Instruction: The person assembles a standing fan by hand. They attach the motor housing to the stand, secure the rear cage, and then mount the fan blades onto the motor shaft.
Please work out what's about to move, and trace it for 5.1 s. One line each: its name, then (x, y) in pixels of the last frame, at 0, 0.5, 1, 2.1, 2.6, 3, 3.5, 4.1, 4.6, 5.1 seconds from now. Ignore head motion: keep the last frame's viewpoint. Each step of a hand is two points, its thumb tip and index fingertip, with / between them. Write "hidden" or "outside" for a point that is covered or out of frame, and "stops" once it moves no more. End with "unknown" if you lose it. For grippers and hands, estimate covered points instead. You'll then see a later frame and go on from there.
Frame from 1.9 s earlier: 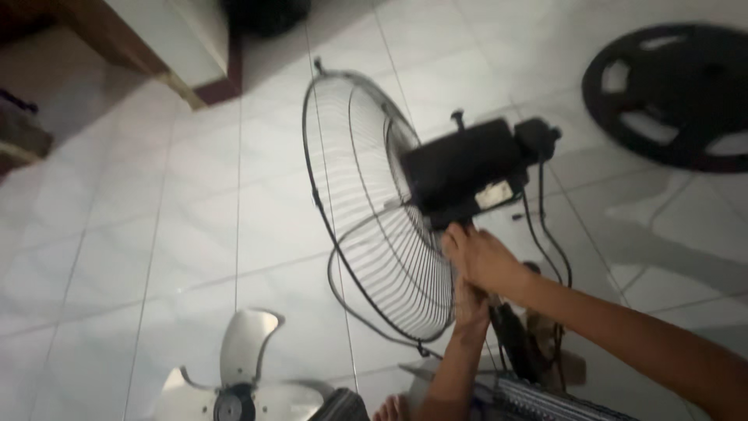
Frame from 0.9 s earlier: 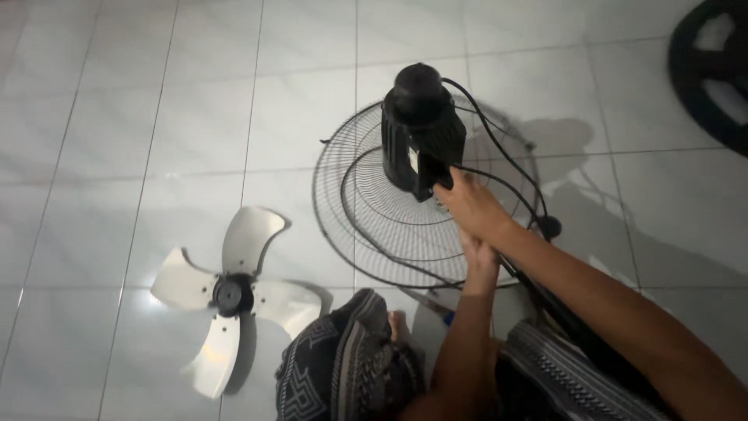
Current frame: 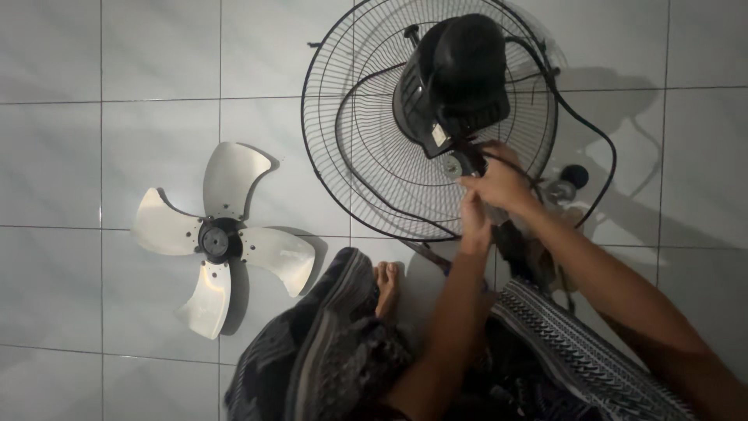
black standing fan with motor, rear wire cage and pole: (446, 111) (450, 122) (447, 115) (459, 118) (456, 118) stops
left hand: (473, 181)/(487, 169) (424, 196)/(427, 198) (439, 177)/(435, 164) (456, 178)/(456, 167) (451, 160)/(455, 171) (456, 172)/(453, 165) (443, 192)/(454, 168) (450, 197)/(464, 189) (455, 162)/(453, 174) (458, 168)/(455, 168)
right hand: (459, 180)/(467, 158) (445, 182)/(460, 162) (443, 180)/(460, 172) (469, 176)/(479, 165) (469, 181)/(480, 165) (471, 179)/(480, 164) (472, 182)/(481, 164) stops

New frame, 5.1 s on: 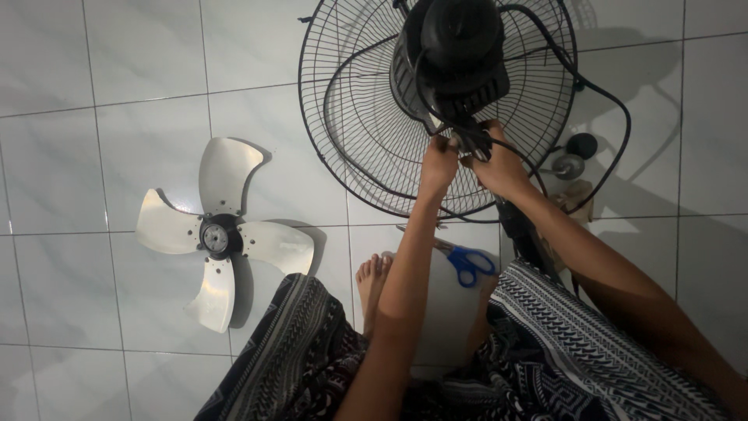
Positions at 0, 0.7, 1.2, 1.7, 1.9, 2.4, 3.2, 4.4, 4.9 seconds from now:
left hand: (454, 140)/(451, 140) (450, 141)/(447, 147) (449, 138)/(451, 156) (450, 145)/(444, 142) (456, 153)/(450, 148) (453, 149)/(452, 148) (452, 150)/(450, 152) (454, 150)/(451, 150) (451, 155)/(448, 158)

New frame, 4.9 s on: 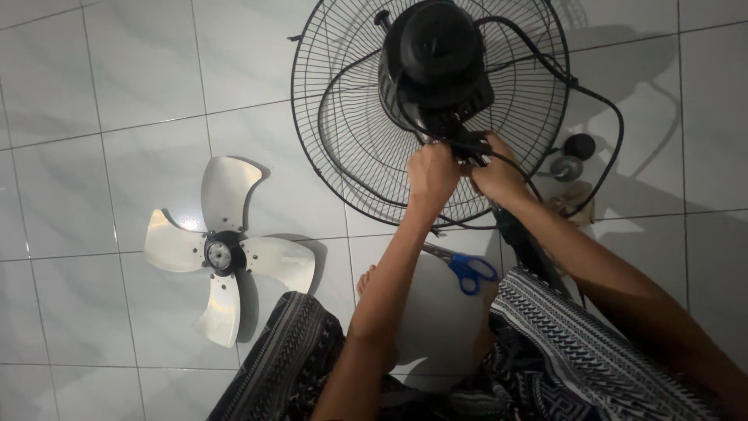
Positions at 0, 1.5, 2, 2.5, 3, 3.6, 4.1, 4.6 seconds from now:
left hand: (448, 158)/(446, 161) (476, 185)/(423, 144) (472, 182)/(422, 145) (484, 177)/(423, 145) stops
right hand: (460, 167)/(468, 140) (466, 180)/(486, 193) (473, 178)/(487, 192) (471, 185)/(502, 191) (472, 182)/(484, 199) (476, 178)/(490, 180) (475, 180)/(493, 192) (471, 183)/(490, 191)

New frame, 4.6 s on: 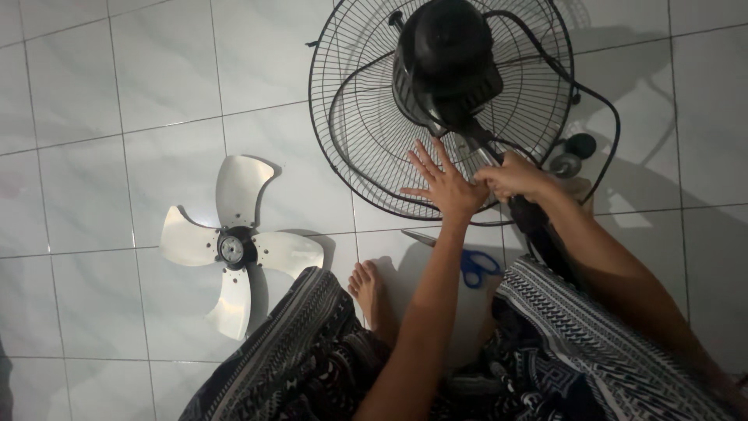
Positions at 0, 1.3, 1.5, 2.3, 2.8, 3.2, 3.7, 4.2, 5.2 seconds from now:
black standing fan with motor, rear wire cage and pole: (446, 98) (473, 73) (482, 57) (510, 64) (495, 76) (514, 71) (520, 76) (524, 85) (526, 100)
left hand: (490, 174)/(432, 140) (359, 182)/(342, 174) (341, 170)/(314, 146) (431, 157)/(439, 153) (442, 176)/(447, 170) (440, 173)/(450, 168) (513, 215)/(484, 140) (509, 227)/(491, 152) (492, 257)/(475, 179)
right hand: (477, 176)/(496, 184) (515, 183)/(524, 188) (520, 177)/(526, 184) (529, 211)/(528, 209) (521, 213)/(522, 211) (529, 215)/(529, 213) (530, 216)/(530, 222) (529, 222)/(537, 235) (513, 223)/(520, 223)

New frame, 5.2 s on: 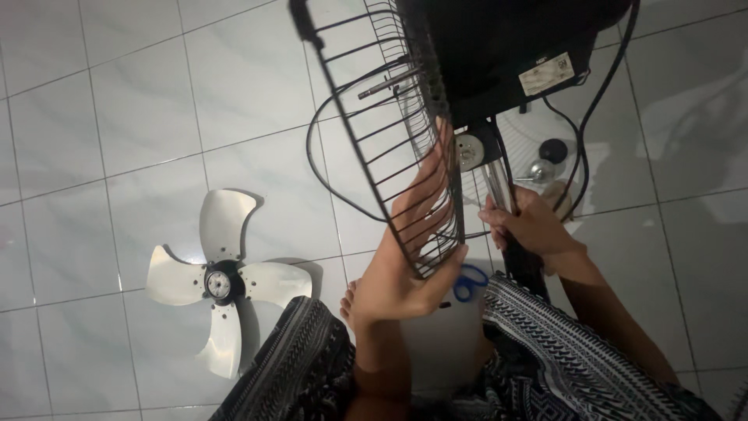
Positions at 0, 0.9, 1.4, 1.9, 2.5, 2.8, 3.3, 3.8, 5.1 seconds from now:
black standing fan with motor, rear wire cage and pole: (479, 91) outside outside (480, 51) (460, 81) (460, 88) (464, 108) (461, 108) (451, 118)
left hand: (462, 254)/(435, 176) (396, 191)/(240, 71) (442, 145)/outside (405, 215)/(396, 133) (429, 214)/(402, 119) (473, 174)/(440, 120) (447, 195)/(459, 161) (467, 289)/(481, 222) (445, 259)/(485, 253)
right hand: (483, 216)/(489, 215) (494, 129)/(506, 130) (556, 104)/(566, 108) (494, 182)/(499, 183) (497, 199)/(497, 197) (516, 197)/(516, 207) (530, 216)/(515, 222) (533, 211)/(508, 216) (468, 181)/(488, 148)

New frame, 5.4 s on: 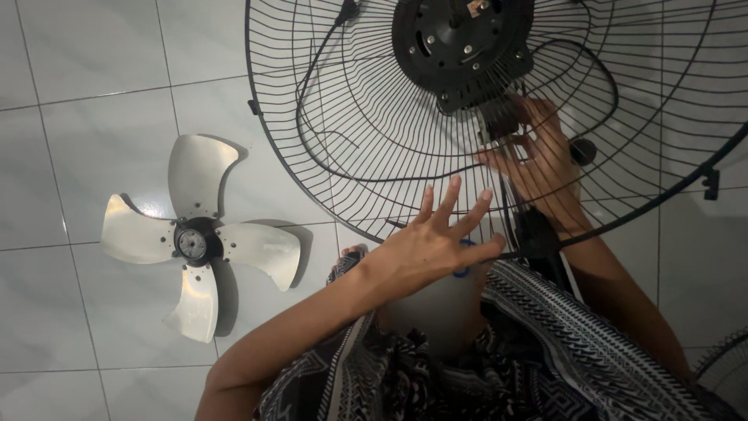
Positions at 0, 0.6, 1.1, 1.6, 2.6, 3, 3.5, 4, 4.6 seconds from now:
black standing fan with motor, rear wire cage and pole: (471, 76) (471, 73) (475, 72) (470, 75) (472, 71) (475, 74) (496, 82) stops
left hand: (443, 236)/(490, 237) (449, 242)/(493, 239) (446, 236)/(497, 242) (441, 239)/(491, 244) (444, 235)/(497, 241) (448, 236)/(498, 240) (483, 231)/(525, 231) (495, 248)/(537, 232) (489, 246)/(537, 240)
right hand: (477, 153)/(501, 111) (479, 153)/(500, 95) (477, 159)/(500, 99) (476, 154)/(501, 98) (494, 137)/(504, 119) (496, 136)/(508, 115) (497, 149)/(505, 130) (517, 150)/(521, 136) (513, 153)/(522, 140)

